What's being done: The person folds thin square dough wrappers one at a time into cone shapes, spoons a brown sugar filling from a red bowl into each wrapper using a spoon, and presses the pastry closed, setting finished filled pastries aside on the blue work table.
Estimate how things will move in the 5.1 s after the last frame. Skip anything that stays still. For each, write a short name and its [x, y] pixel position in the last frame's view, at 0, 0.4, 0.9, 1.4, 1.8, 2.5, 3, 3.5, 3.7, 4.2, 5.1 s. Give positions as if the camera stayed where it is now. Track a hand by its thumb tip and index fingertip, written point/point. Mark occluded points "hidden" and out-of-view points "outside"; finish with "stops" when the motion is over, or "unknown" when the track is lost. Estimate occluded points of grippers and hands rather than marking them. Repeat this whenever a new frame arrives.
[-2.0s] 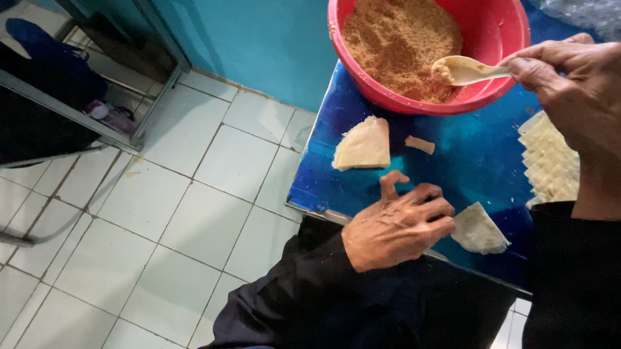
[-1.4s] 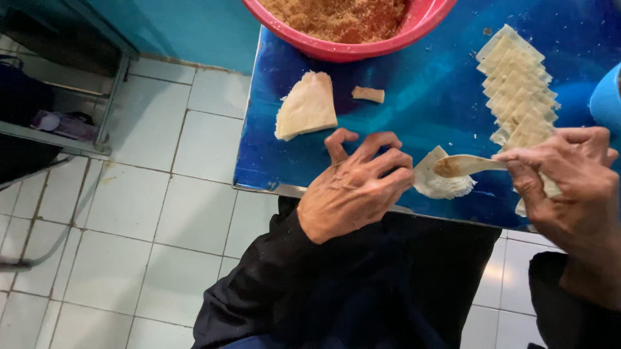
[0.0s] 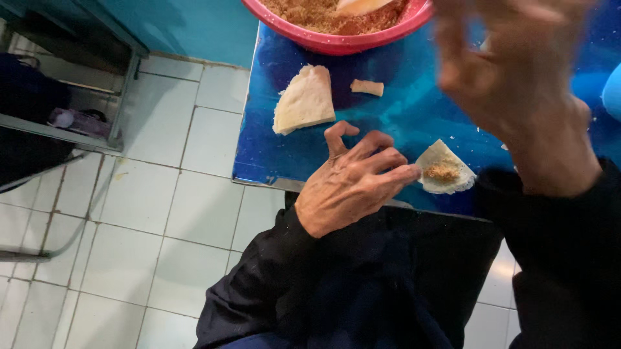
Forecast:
thin dough wrapper: [444, 169] [444, 169] [446, 171] [444, 170] [445, 168] [443, 160] [442, 152] [440, 156] [441, 152] [447, 151] [439, 113]
left hand: [403, 183]/[418, 171] [409, 185]/[418, 175] [422, 188]/[433, 171] [427, 195]/[431, 181] [427, 182]/[433, 169] [426, 165]/[445, 152] [432, 165]/[434, 157] [431, 161]/[440, 150] [433, 163]/[438, 152] [422, 156]/[431, 150] [349, 120]/[349, 72]
right hand: [460, 40]/[456, 22] [482, 170]/[491, 159] [467, 184]/[478, 178] [453, 189]/[460, 175] [445, 199]/[452, 176] [454, 170]/[454, 154] [447, 175]/[452, 160] [447, 172]/[454, 156] [447, 167]/[455, 151] [457, 159]/[457, 144] [455, 125]/[452, 102]

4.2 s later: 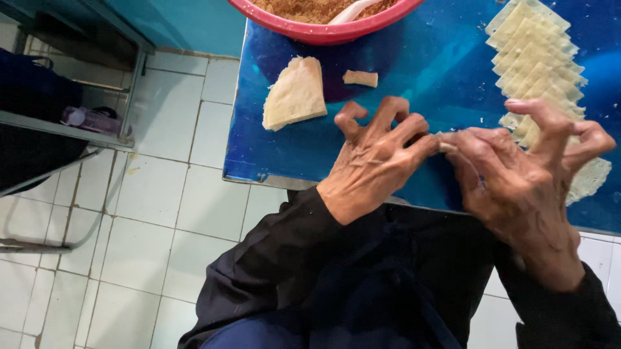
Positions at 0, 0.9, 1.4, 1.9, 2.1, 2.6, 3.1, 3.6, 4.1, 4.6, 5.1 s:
white plastic spoon: [359, 7] [359, 7] [359, 7] [359, 7] [359, 7] [359, 7] [359, 7] [359, 7] outside outside outside
thin dough wrapper: [445, 144] [438, 104] [356, 48] stops
thin dough wrapper: hidden hidden hidden [553, 185] [549, 177] [605, 126] [491, 79] [445, 136] [440, 120] [444, 136] [444, 136]
left hand: [418, 150]/[428, 143] [341, 115]/[336, 66] [337, 116]/[331, 61] [383, 158]/[396, 112] [474, 224]/[512, 189] [505, 212]/[530, 178] [458, 165]/[480, 120] [389, 149]/[396, 144] [406, 162]/[419, 127] [413, 183]/[412, 147] [413, 181]/[419, 141]
right hand: [456, 152]/[456, 137] [454, 116]/[452, 92] [400, 78]/[390, 55] [560, 211]/[572, 193] [560, 192]/[578, 184] outside [513, 88]/[523, 84] [471, 125]/[476, 112] outside outside outside

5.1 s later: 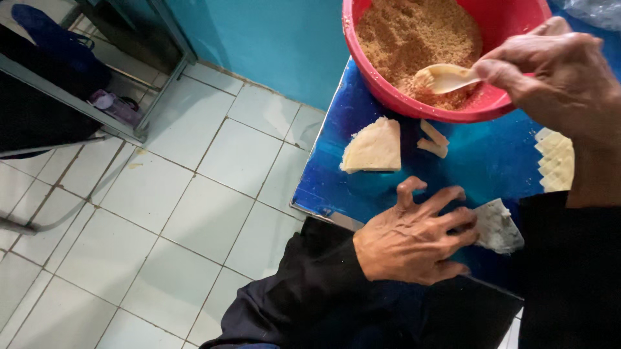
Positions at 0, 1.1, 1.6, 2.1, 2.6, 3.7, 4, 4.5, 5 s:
white plastic spoon: [466, 77] [534, 244] [530, 247] [556, 246] [458, 106] [469, 117] stops
thin dough wrapper: [496, 227] [496, 227] [496, 227] [496, 227] [496, 227] [495, 244] [503, 246] stops
left hand: [457, 270]/[471, 236] [462, 287]/[468, 240] [466, 280]/[466, 233] [461, 264]/[457, 229] [454, 247]/[452, 231] [466, 254]/[492, 237] [485, 248]/[504, 228] [486, 265]/[485, 246] [473, 262]/[485, 252]
right hand: [486, 69]/[484, 66] [558, 256]/[559, 247] [554, 263]/[556, 250] [583, 264]/[586, 254] [500, 134]/[510, 119] [509, 262]/[530, 258] [516, 263]/[530, 267] [513, 264]/[530, 256] [513, 271]/[518, 248]

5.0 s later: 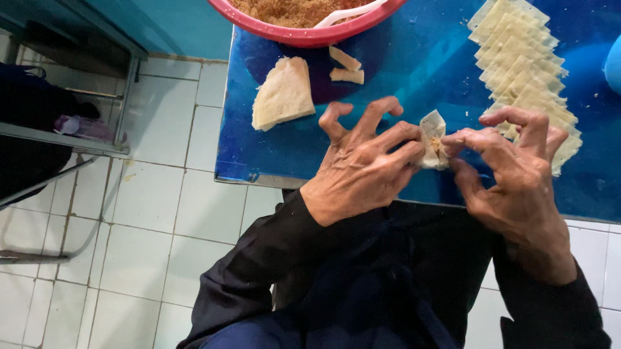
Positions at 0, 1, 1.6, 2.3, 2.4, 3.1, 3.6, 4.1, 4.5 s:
thin dough wrapper: [434, 142] [433, 135] [433, 131] [432, 123] [431, 124] [434, 121] [436, 118] [429, 97] [446, 94]
left hand: [411, 166]/[416, 152] [425, 161]/[420, 144] [417, 132]/[430, 124] [417, 135]/[429, 125] [418, 140]/[427, 124] [422, 131]/[424, 120] [417, 138]/[426, 103] [327, 110]/[306, 65] [326, 115]/[307, 69]
right hand: [457, 164]/[451, 139] [445, 157]/[438, 145] [445, 137]/[447, 123] [441, 140]/[448, 121] [444, 140]/[447, 119] [442, 132]/[450, 119] [456, 133]/[448, 118] [439, 123]/[442, 75] [458, 107]/[460, 88]

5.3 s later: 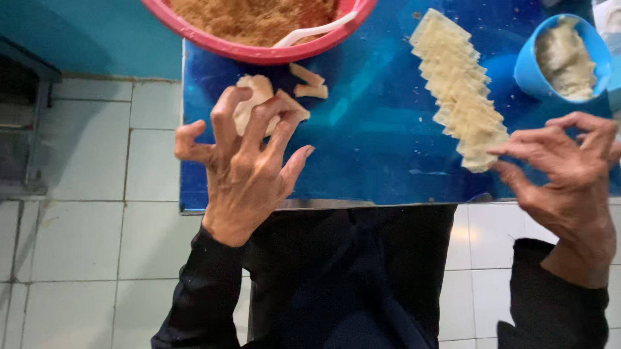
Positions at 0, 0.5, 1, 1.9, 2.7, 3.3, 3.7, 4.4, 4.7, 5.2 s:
white plastic spoon: [316, 30] [316, 30] [316, 30] [316, 30] [318, 5] outside outside outside outside [439, 109]
thin dough wrapper: [293, 106] [297, 92] stops
thin dough wrapper: [483, 153] [473, 154] [503, 119] [398, 124] [404, 125] stops
left hand: [307, 152]/[293, 126] [445, 184]/[459, 155] [451, 183]/[457, 153] [371, 142]/[380, 135] [377, 137]/[388, 125] [378, 138]/[387, 126] [380, 141]/[388, 134] [379, 145]/[391, 131] [378, 149]/[390, 137] [385, 158]/[387, 154]
right hand: [490, 165]/[497, 151] [483, 169]/[489, 157] [523, 123]/[526, 124] [397, 144]/[407, 137] [343, 2]/outside outside outside outside outside [452, 109]/[454, 100]

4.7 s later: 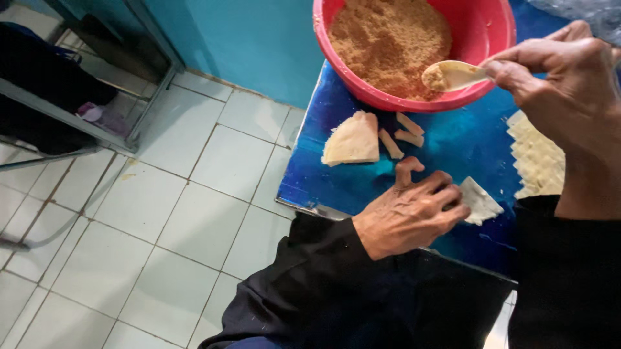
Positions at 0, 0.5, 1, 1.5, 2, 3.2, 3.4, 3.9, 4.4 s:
white plastic spoon: [471, 75] [512, 202] [501, 214] [510, 219] [506, 92] [402, 100] stops
thin dough wrapper: [478, 202] [478, 202] [478, 202] [478, 202] [478, 202] [477, 219] [474, 218] [475, 216] [478, 213]
left hand: [442, 219]/[458, 212] [448, 228]/[451, 226] [447, 230]/[449, 223] [437, 233]/[445, 211] [436, 224]/[441, 209] [456, 224]/[472, 213] [459, 223]/[471, 214] [455, 230]/[463, 225] [464, 229]/[466, 215]
right hand: [494, 63]/[494, 59] [524, 206]/[528, 199] [517, 219]/[515, 208] [534, 225]/[531, 218] [533, 135]/[535, 115] [486, 230]/[494, 223] [482, 232]/[488, 221] [468, 248]/[481, 225] [480, 232]/[483, 220]

